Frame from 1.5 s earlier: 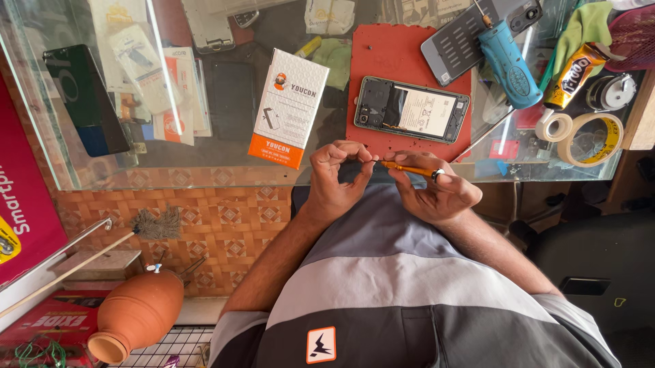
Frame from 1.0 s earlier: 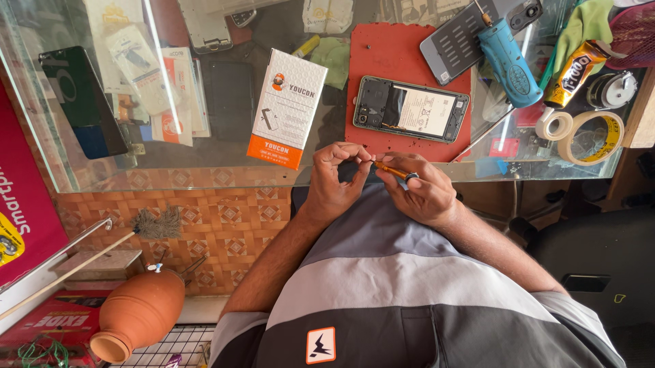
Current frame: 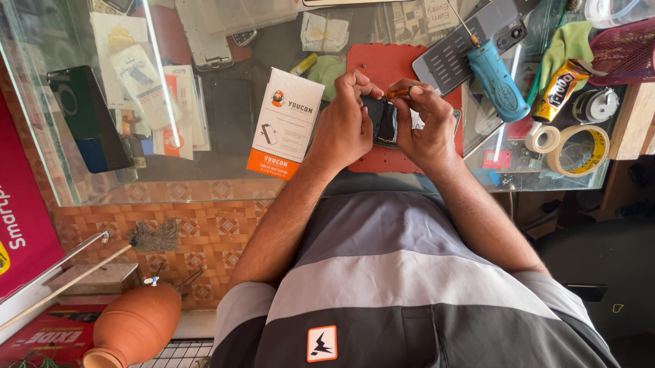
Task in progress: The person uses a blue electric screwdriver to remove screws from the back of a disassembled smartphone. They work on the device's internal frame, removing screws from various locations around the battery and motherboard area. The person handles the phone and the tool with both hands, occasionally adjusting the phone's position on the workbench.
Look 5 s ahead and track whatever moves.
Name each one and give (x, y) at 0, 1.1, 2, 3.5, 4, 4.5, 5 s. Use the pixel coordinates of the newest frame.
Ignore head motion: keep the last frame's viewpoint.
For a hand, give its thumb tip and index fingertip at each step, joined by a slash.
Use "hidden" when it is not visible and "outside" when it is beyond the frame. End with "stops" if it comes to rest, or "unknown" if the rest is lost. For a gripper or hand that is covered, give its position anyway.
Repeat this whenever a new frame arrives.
blue electric screwdriver: (497, 81) (497, 81) (497, 81) (511, 67) (467, 122) (448, 155) (436, 151)
small orange screwdriver: (399, 93) (397, 91) (400, 91) (543, 45) stops
left hand: (364, 109)/(362, 79) (387, 153)/(360, 96) (361, 143)/(355, 99) (393, 123)/(352, 94) (400, 107)/(380, 64) (367, 129)/(362, 130) (359, 110)/(357, 106)
right hand: (398, 100)/(417, 88) (383, 106)/(413, 90) (381, 92)/(411, 76) (502, 77)/(526, 57) (462, 137)/(460, 108) (448, 173)/(445, 142) (432, 168)/(448, 137)

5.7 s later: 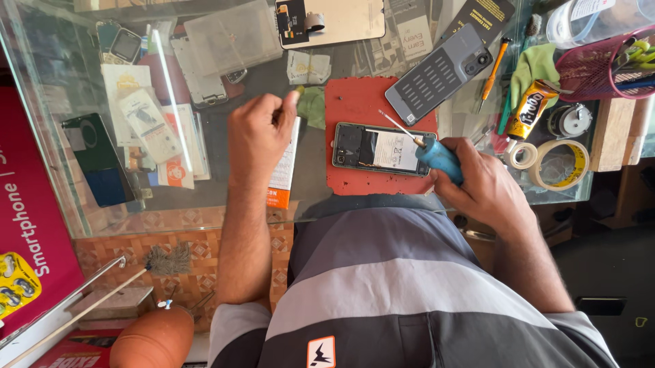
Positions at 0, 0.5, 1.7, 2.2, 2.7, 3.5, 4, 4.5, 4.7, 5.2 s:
opened smartphone with exposed battery: (384, 149) (384, 149) (379, 144) (373, 162) (380, 154) (344, 139) (349, 154) stops
blue electric screwdriver: (439, 159) (444, 146) (427, 148) (418, 167) (427, 157) (408, 174) (425, 174) stops
left hand: (293, 98)/(278, 111) (301, 99)/(286, 96) outside outside (358, 138)/(365, 116) (343, 118)/(323, 87) (371, 132)/(369, 117) (369, 136)/(368, 119) (371, 138)/(369, 121) (371, 139)/(370, 127)
right hand: (434, 175)/(445, 143) (436, 154)/(449, 133) (406, 176)/(431, 127) (399, 192)/(426, 144) (403, 183)/(432, 139) (373, 199)/(414, 148) (423, 188)/(428, 140) stops

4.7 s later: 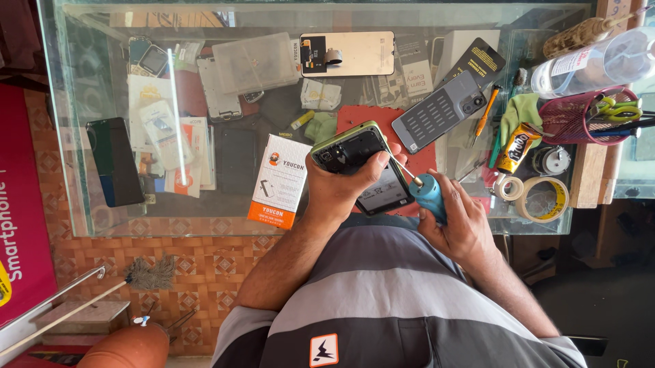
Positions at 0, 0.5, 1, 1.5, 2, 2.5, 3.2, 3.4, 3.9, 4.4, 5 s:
blue electric screwdriver: (430, 197) (429, 196) (426, 194) (427, 195) (426, 195) (425, 194) (423, 194) (423, 194) (422, 193) stops
right hand: (424, 208)/(435, 169) (423, 207)/(434, 167) (420, 205)/(432, 165) (421, 205)/(435, 167) (419, 203)/(435, 169) (420, 201)/(435, 165) (418, 204)/(430, 166) (416, 205)/(430, 166) (417, 202)/(430, 166) (415, 205)/(428, 165) (412, 204)/(426, 166)

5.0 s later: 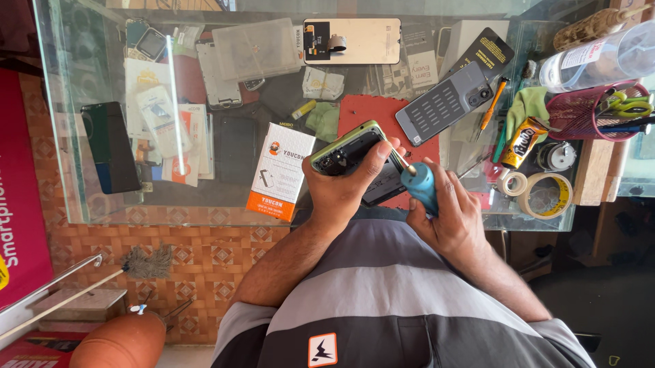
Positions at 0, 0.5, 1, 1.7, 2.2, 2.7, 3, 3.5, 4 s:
opened smartphone with exposed battery: (360, 165) (361, 165) (364, 164) (359, 141) (367, 140) (368, 133) (390, 140) (405, 161) (333, 127)
blue electric screwdriver: (422, 187) (421, 187) (432, 184) (446, 189) (455, 174) (470, 169) (477, 160) (476, 122) (443, 211)
left hand: (386, 149)/(388, 138) (386, 149)/(387, 138) (390, 154)/(387, 136) (278, 116)/(340, 91) (312, 140)/(328, 100) (336, 146)/(329, 129) (353, 152)/(356, 135) (407, 192)/(414, 160) (385, 164)/(378, 135)
right hand: (415, 198)/(432, 159) (417, 199)/(428, 158) (426, 198)/(434, 158) (435, 193)/(435, 164) (429, 174)/(450, 143) (466, 175)/(466, 138) (449, 153)/(477, 132) (452, 117)/(468, 94) (439, 224)/(442, 176)

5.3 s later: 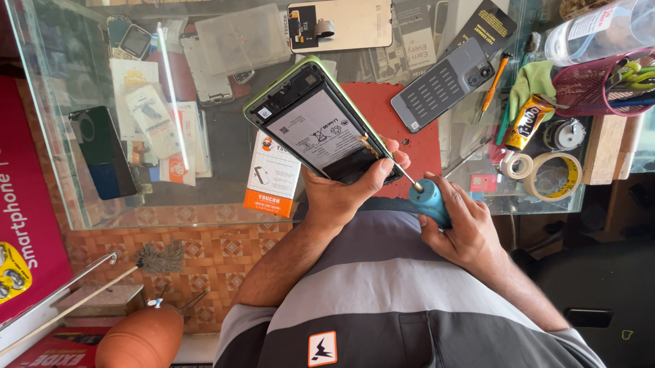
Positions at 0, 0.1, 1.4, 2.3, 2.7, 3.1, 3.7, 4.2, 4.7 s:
blue electric screwdriver: (430, 202) (432, 201) (428, 199) (425, 200) (423, 199) (423, 197) stops

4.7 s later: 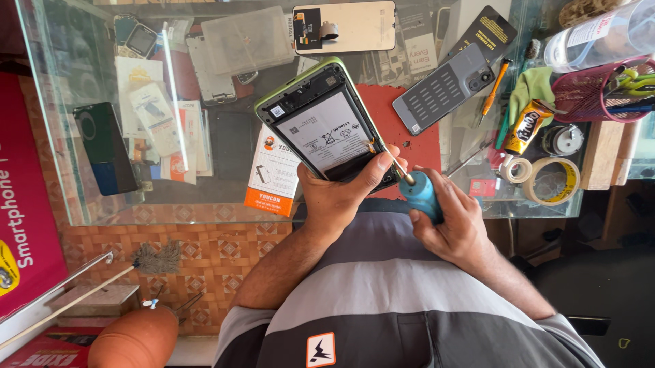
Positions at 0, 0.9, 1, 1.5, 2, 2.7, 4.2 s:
opened smartphone with exposed battery: (326, 129) (327, 129) (329, 130) (332, 129) (347, 121) (348, 139) (345, 146)
blue electric screwdriver: (421, 195) (419, 192) (421, 192) (419, 188) (439, 186) (433, 190) (436, 191)
left hand: (387, 158)/(385, 146) (386, 159)/(384, 147) (385, 157)/(384, 147) (383, 153)/(381, 147) (343, 149)/(358, 106) (383, 149)/(381, 132) (384, 156)/(378, 140)
right hand: (418, 211)/(423, 167) (417, 209)/(419, 166) (417, 207)/(419, 168) (417, 205)/(420, 165) (411, 191)/(425, 162) (430, 205)/(435, 158) (437, 201)/(439, 162)

